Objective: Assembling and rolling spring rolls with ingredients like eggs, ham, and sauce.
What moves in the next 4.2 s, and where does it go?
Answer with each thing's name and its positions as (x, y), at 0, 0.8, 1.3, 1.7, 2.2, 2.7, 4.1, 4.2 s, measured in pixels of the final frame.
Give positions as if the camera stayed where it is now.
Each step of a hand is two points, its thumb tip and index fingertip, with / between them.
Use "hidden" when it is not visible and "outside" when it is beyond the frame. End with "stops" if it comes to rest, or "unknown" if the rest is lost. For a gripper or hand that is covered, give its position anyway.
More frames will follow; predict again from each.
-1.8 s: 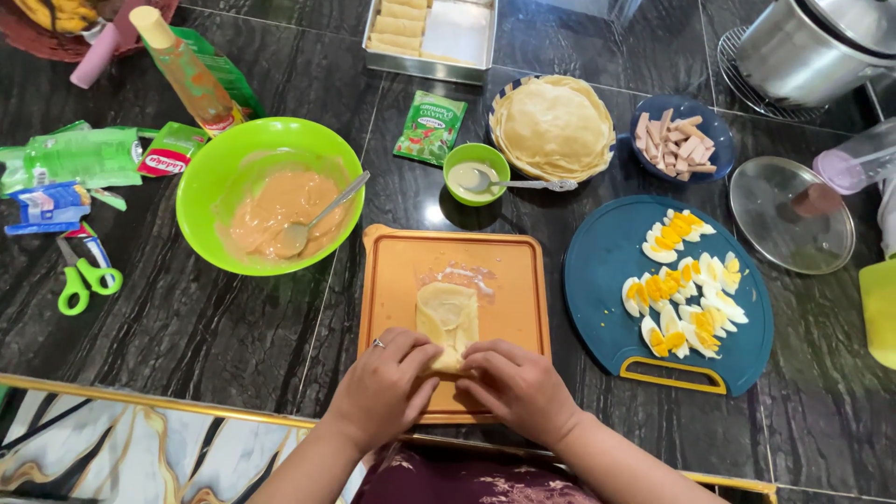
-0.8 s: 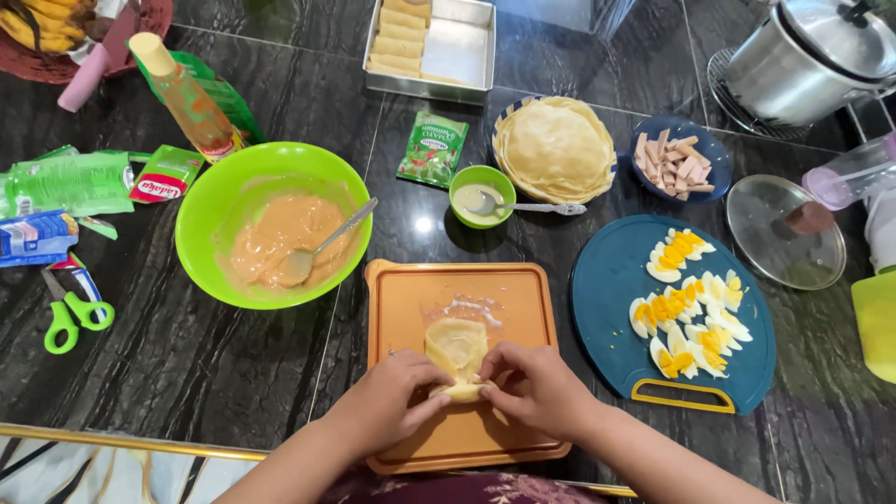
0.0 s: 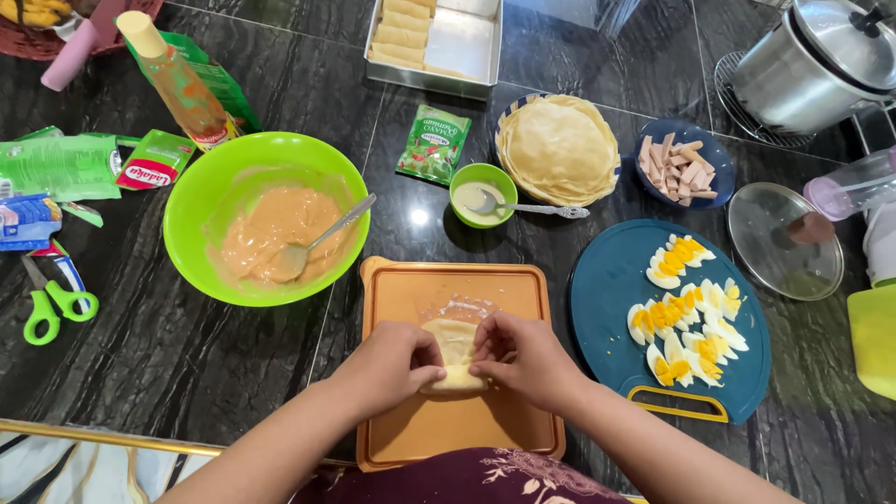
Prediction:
pale yellow spring roll: (455, 361) (452, 351) (452, 343) (452, 338) (452, 337) (451, 347) (457, 357) (457, 358)
left hand: (441, 375)/(434, 370) (430, 387)/(435, 359) (428, 361)/(425, 348) (428, 339)/(424, 332) (432, 344)/(425, 326) (437, 352)/(437, 326) (478, 380)/(451, 358) (480, 382)/(452, 358)
right hand: (472, 369)/(481, 350) (479, 385)/(475, 360) (480, 359)/(481, 343) (476, 338)/(479, 330) (473, 362)/(478, 335) (465, 370)/(473, 348) (572, 188)/(550, 188) (581, 189)/(557, 192)

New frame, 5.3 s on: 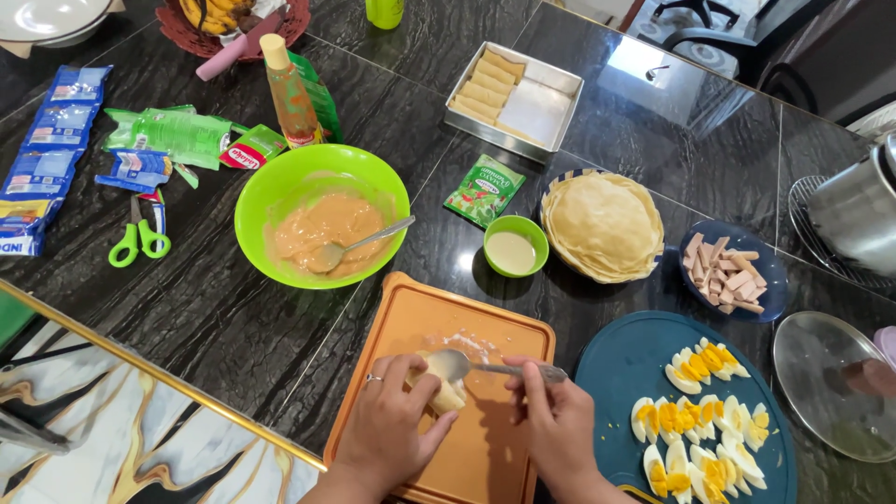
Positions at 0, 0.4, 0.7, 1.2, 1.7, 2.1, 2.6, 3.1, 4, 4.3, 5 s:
pale yellow spring roll: (440, 388) (436, 387) (442, 391) (441, 391) (444, 395) (439, 397) (430, 380) (418, 373) (450, 349) (567, 219) outside
metal spoon with ornate handle: (493, 368) (514, 406) (480, 374) (498, 372) (548, 279) stops
left hand: (452, 419)/(435, 390) (449, 417)/(432, 390) (452, 418)/(437, 384) (451, 414)/(437, 383) (456, 414)/(439, 382) (413, 409)/(425, 384) (411, 386)/(419, 370) (394, 382)/(412, 360) (438, 341)/(448, 333) (534, 236)/(548, 210) (576, 21)/(577, 15)
right hand: (529, 368)/(507, 363) (545, 413)/(527, 405) (505, 386)/(490, 375) (534, 380)/(513, 371) (581, 281)/(565, 272) (551, 332)/(572, 323) (440, 418)/(452, 395) (421, 408)/(441, 388) (477, 375)/(481, 350) (613, 252)/(606, 225) (636, 49)/(631, 40)

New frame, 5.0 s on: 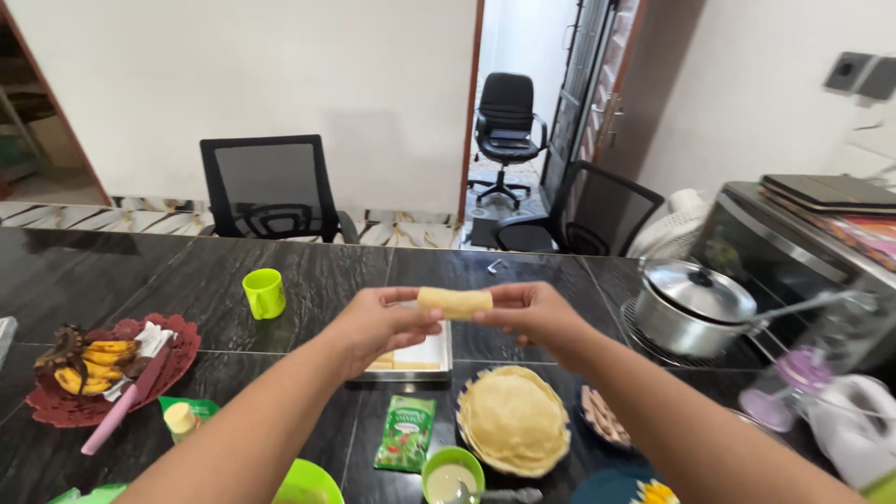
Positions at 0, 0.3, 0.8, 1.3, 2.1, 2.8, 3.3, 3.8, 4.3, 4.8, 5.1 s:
pale yellow spring roll: (455, 301) (436, 337) (427, 349) (424, 355) (421, 362) stops
round spring roll wrapper: (514, 417) (514, 417) (514, 417) (514, 417) (514, 417) (514, 417) (522, 438) (523, 445) (532, 432) (574, 446) outside
left hand: (433, 316)/(431, 299) (419, 351)/(424, 327) (409, 357)/(419, 340) (406, 351)/(417, 342) (415, 360)/(414, 350) (432, 358)/(435, 341) (495, 400)/(488, 395) (497, 395)/(495, 381) (525, 417)/(522, 412) (571, 426)/(567, 418) outside
right hand: (480, 320)/(474, 306) (452, 353)/(452, 335) (440, 353)/(437, 338) (441, 357)/(433, 344) (428, 353)/(431, 352) (454, 338)/(453, 327) (519, 390)/(515, 383) (511, 390)/(516, 390) (541, 419)/(529, 393) (626, 430)/(610, 422) outside

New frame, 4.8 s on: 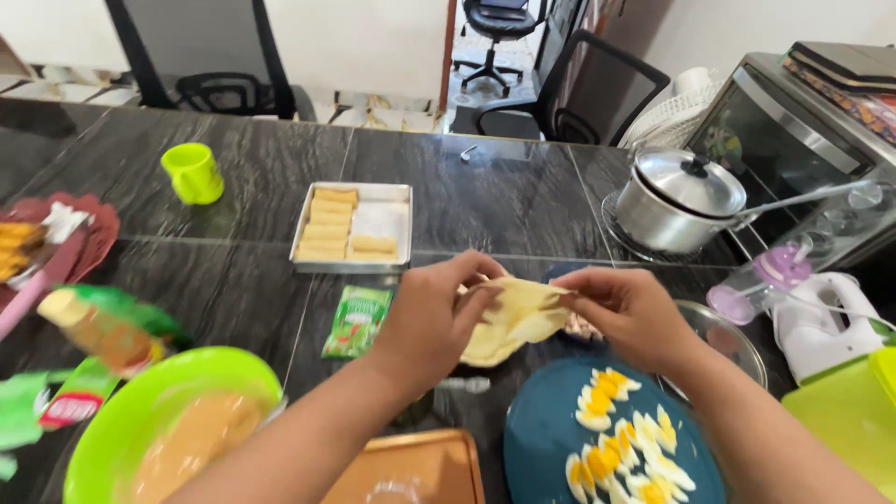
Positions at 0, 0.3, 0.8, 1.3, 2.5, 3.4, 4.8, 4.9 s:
round spring roll wrapper: (512, 316) (461, 477) outside outside outside stops
boiled egg wedge: hidden hidden hidden hidden hidden (597, 436) outside outside
left hand: (499, 287)/(498, 280) (415, 456)/(414, 448) outside outside (578, 478)/(570, 456) (592, 437)/(588, 427) outside outside
right hand: (569, 301)/(555, 293) (518, 452)/(499, 444) outside outside/(421, 481) (654, 427)/(654, 422) (650, 431)/(646, 419) outside/(489, 485) outside/(492, 481)

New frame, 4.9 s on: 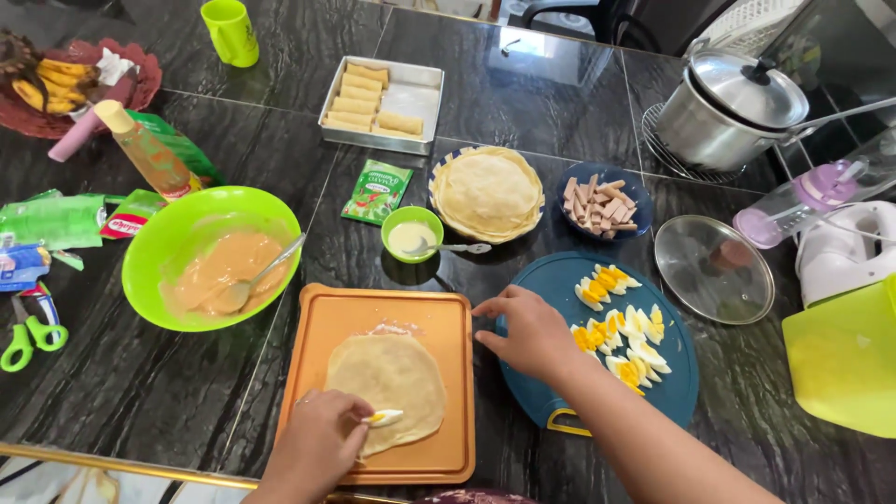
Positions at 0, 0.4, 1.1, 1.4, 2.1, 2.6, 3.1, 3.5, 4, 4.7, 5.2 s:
metal sauce spoon: (266, 270) (266, 270) (266, 270) (266, 270) (266, 270) (266, 270) (266, 270) (257, 265) (239, 286) (282, 288) (464, 352)
pink ham strip: hidden hidden hidden (627, 178) (482, 293) (382, 394) (377, 384) stops
left hand: (362, 428)/(364, 413) (471, 341)/(468, 317) (604, 194)/(601, 187) (596, 186)/(595, 176) (400, 236)/(397, 221) (223, 250)/(218, 234) (141, 261)/(96, 221) (126, 239)/(179, 249) (67, 249)/(171, 273) (59, 265)/(176, 286) (290, 340)/(304, 343)
right hand: (481, 336)/(478, 316) (597, 259)/(598, 244) (622, 206)/(618, 190) (630, 211)/(627, 196) (482, 308)/(483, 289) (383, 400)/(381, 386) (345, 275)/(356, 260) (274, 234)/(285, 229) (260, 276)/(261, 277) (331, 281)/(315, 283) (518, 354)/(500, 352)

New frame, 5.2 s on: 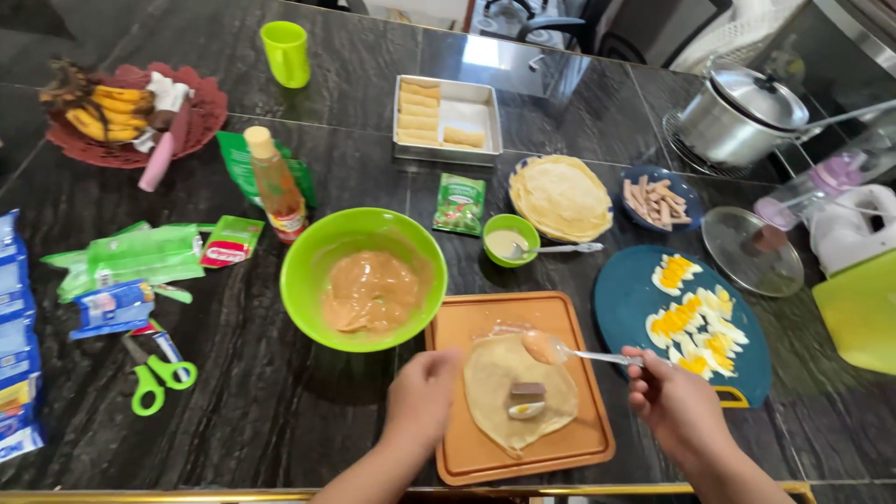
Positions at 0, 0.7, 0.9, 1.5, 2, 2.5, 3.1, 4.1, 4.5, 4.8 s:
metal sauce spoon: (591, 356) (613, 392) (604, 402) (604, 414) (607, 417) (599, 390) (426, 314) (425, 292) stops
left hand: (453, 359)/(449, 361) (515, 415)/(514, 410) (504, 411)/(514, 393) (482, 388)/(494, 382) (481, 385)/(491, 380) (471, 377)/(481, 363) (414, 347)/(390, 322) (525, 436)/(521, 436) (524, 442)/(534, 433) (521, 445)/(535, 431)
right hand: (652, 353)/(629, 353) (674, 392)/(650, 389) (660, 397)/(635, 396) (641, 425)/(625, 414) (641, 444)/(627, 428) (656, 393)/(634, 389) (452, 302)/(448, 299) (560, 427)/(565, 419) (563, 439)/(563, 422) (564, 434)/(568, 424)

